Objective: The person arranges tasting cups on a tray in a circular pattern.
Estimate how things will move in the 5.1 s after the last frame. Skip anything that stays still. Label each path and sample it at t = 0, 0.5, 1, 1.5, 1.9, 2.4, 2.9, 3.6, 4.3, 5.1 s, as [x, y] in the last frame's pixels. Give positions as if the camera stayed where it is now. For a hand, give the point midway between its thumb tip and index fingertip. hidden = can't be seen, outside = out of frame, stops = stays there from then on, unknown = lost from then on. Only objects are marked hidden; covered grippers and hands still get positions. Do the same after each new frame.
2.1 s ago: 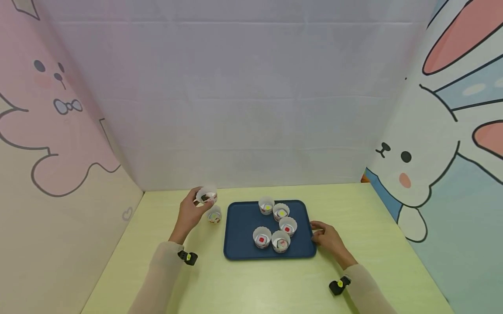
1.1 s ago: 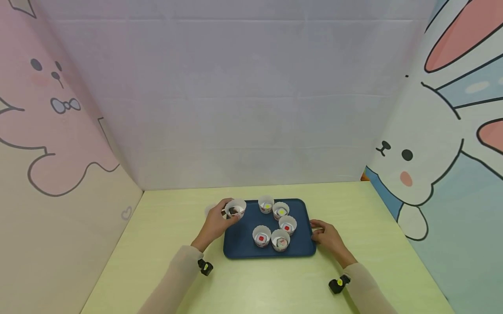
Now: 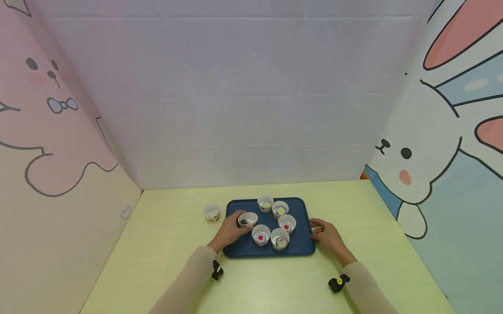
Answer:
left hand: [248, 221] [249, 220] [250, 222] [251, 225] [250, 225] [247, 225] [241, 220] [229, 206] [210, 199] [208, 209]

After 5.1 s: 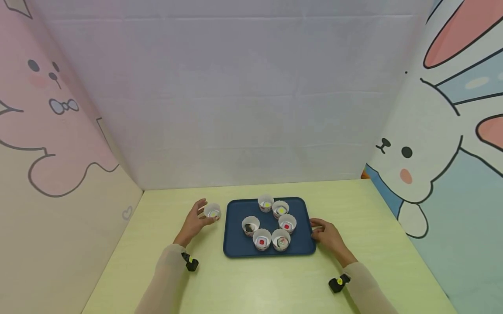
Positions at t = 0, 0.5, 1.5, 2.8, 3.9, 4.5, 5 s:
white paper cup with pale contents: [212, 212] [213, 212] [212, 213] [215, 203] [241, 201] [247, 205] [250, 206]
left hand: [209, 209] [211, 211] [213, 212] [217, 201] [243, 200] [249, 204] [251, 204]

